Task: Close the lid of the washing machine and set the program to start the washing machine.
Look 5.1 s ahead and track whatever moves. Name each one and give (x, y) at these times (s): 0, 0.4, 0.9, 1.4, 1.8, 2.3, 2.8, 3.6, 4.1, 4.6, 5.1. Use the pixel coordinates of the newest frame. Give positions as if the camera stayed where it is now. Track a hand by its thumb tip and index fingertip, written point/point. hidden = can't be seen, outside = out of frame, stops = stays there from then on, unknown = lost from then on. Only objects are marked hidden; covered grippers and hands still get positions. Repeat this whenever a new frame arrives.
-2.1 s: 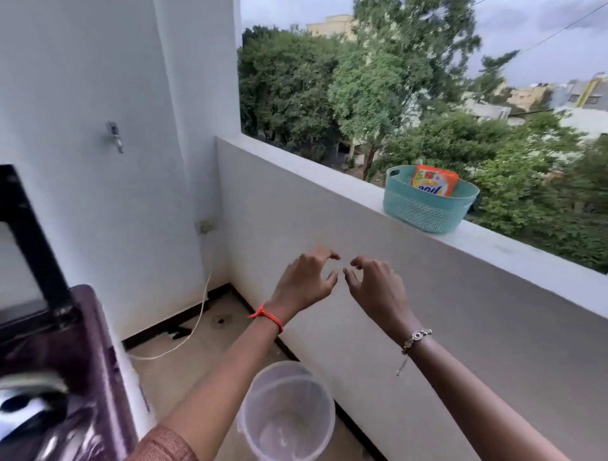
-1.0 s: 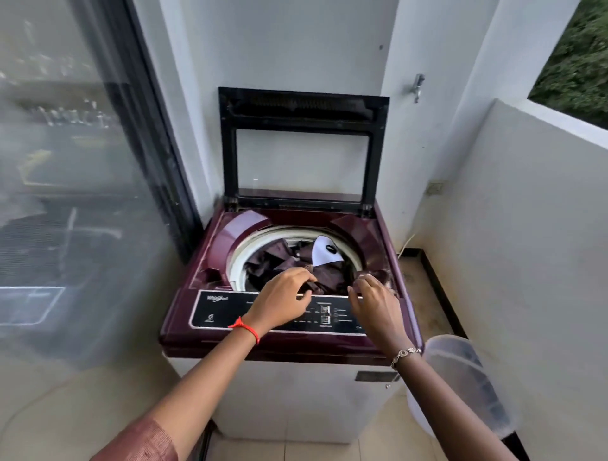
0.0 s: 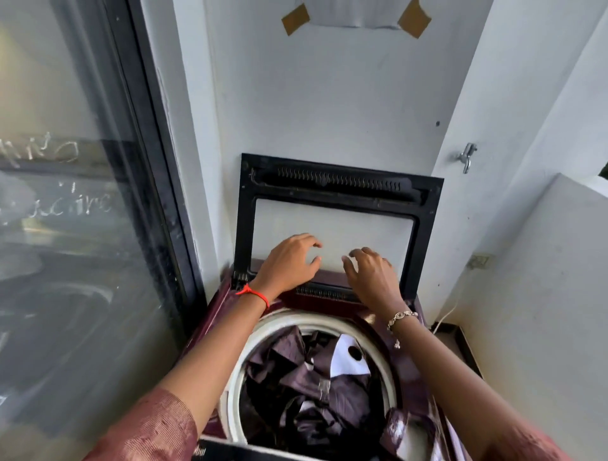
maroon washing machine lid with glass window: (333, 234) (331, 233) (331, 239) (333, 240) (334, 240) (329, 263) (324, 308) (315, 345) (314, 348) (316, 352) (316, 352)
left hand: (320, 254)/(321, 243) (328, 196)/(329, 186) (323, 185)/(327, 168) (327, 172)/(327, 159) (327, 178)/(325, 165) (318, 240)/(313, 214) (296, 360)/(295, 330) (275, 440)/(288, 419) (274, 455)/(282, 429) (268, 447)/(284, 428) (232, 457)/(248, 419)
right hand: (345, 252)/(351, 253) (349, 185)/(356, 194) (346, 171)/(353, 173) (342, 170)/(351, 169) (343, 175)/(354, 169) (335, 239)/(353, 241) (320, 360)/(338, 342) (328, 440)/(323, 425) (330, 448)/(318, 434) (329, 443)/(318, 430) (319, 460)/(318, 436)

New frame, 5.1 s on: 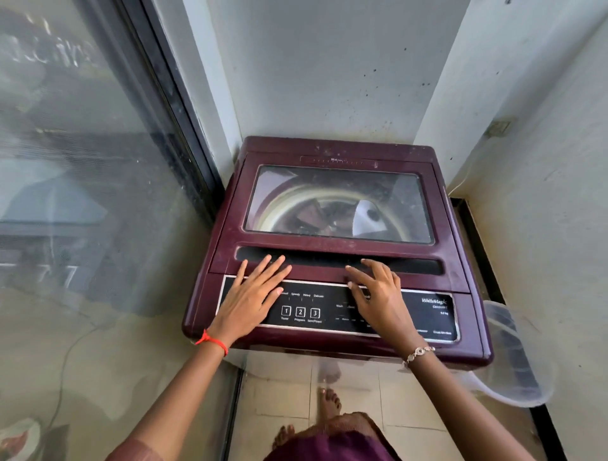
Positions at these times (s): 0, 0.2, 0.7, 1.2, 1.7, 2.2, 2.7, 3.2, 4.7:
left hand: (280, 288)/(288, 264) (279, 286)/(281, 263) (272, 285)/(276, 262) (271, 282)/(272, 259) (274, 283)/(275, 260) (274, 283)/(276, 261) (275, 282)/(276, 262) (279, 277)/(279, 258) (288, 275)/(287, 254)
right hand: (352, 285)/(349, 271) (327, 294)/(327, 284) (290, 315)/(290, 308) (287, 313)/(289, 312) (308, 305)/(308, 320) (372, 299)/(366, 314) (379, 300)/(379, 323) (378, 296)/(380, 318) (331, 304)/(327, 300)

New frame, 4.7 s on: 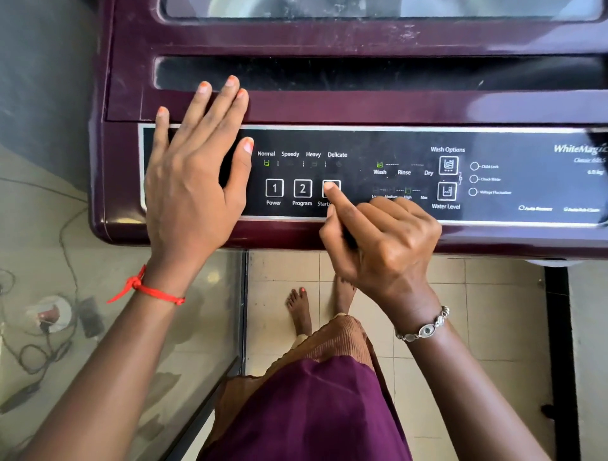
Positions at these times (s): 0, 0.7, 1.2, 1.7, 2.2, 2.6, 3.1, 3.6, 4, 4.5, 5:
left hand: (241, 133)/(236, 84) (239, 133)/(231, 92) (226, 141)/(222, 97) (212, 131)/(207, 88) (212, 131)/(207, 88) (212, 129)/(207, 86) (211, 126)/(206, 83) (204, 123)/(199, 80) (203, 122)/(199, 80) (206, 126)/(202, 81) (214, 140)/(210, 91)
right hand: (335, 191)/(328, 181) (402, 184)/(371, 184) (539, 103)/(515, 89) (511, 103)/(491, 90) (504, 110)/(491, 92) (507, 107)/(495, 91) (506, 106)/(495, 89) (493, 104)/(481, 87) (494, 100)/(482, 83) (499, 104)/(487, 89) (470, 118)/(464, 90)

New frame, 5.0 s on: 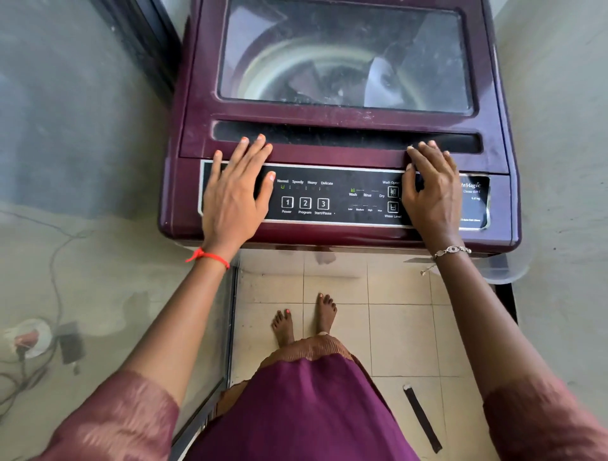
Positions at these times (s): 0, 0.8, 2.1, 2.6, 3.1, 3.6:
left hand: (269, 170)/(266, 142) (266, 177)/(264, 150) (309, 131)/(301, 98) (311, 131)/(304, 98) (312, 131)/(305, 95) (304, 128)/(300, 98)
right hand: (414, 164)/(411, 149) (401, 172)/(401, 152) (366, 133)/(372, 103) (373, 131)/(376, 102) (385, 126)/(377, 99) (388, 129)/(377, 99)

